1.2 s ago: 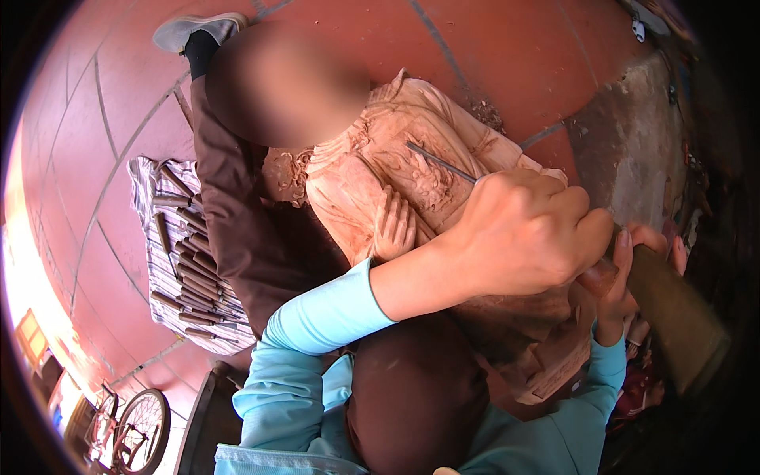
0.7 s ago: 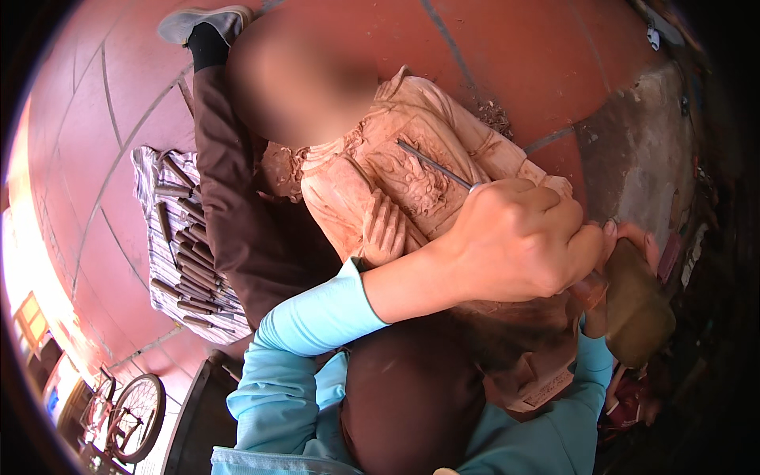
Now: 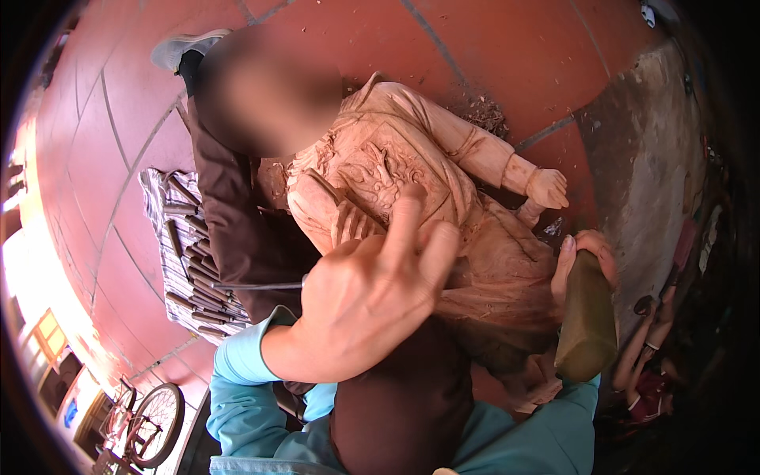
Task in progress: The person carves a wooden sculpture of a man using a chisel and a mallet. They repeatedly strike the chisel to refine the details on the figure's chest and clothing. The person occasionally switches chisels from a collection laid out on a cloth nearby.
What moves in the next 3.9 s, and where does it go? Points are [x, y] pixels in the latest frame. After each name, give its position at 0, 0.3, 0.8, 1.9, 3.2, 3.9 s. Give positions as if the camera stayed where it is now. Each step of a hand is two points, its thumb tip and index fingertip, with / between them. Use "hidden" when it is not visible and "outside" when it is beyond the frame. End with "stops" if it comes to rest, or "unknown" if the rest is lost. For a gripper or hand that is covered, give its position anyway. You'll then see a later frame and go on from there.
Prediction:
wooden-handled chisel with thin blade: [318, 285] [311, 270] [319, 247] [213, 324] [211, 348] [211, 348]
olive-green block mallet: [587, 311] [575, 300] [569, 303] [572, 272] [574, 165] [570, 172]
wooden-handled chisel: hidden hidden hidden hidden [210, 294] [195, 303]
left hand: [417, 261]/[418, 243] [393, 279]/[375, 207] [383, 271]/[382, 189] [224, 314]/[213, 323] [225, 292]/[216, 291] [216, 299]/[217, 298]
right hand: [569, 238]/[589, 235] [557, 235]/[583, 234] [553, 233]/[582, 238] [553, 230]/[568, 221] [545, 199]/[569, 175] [544, 198]/[567, 175]

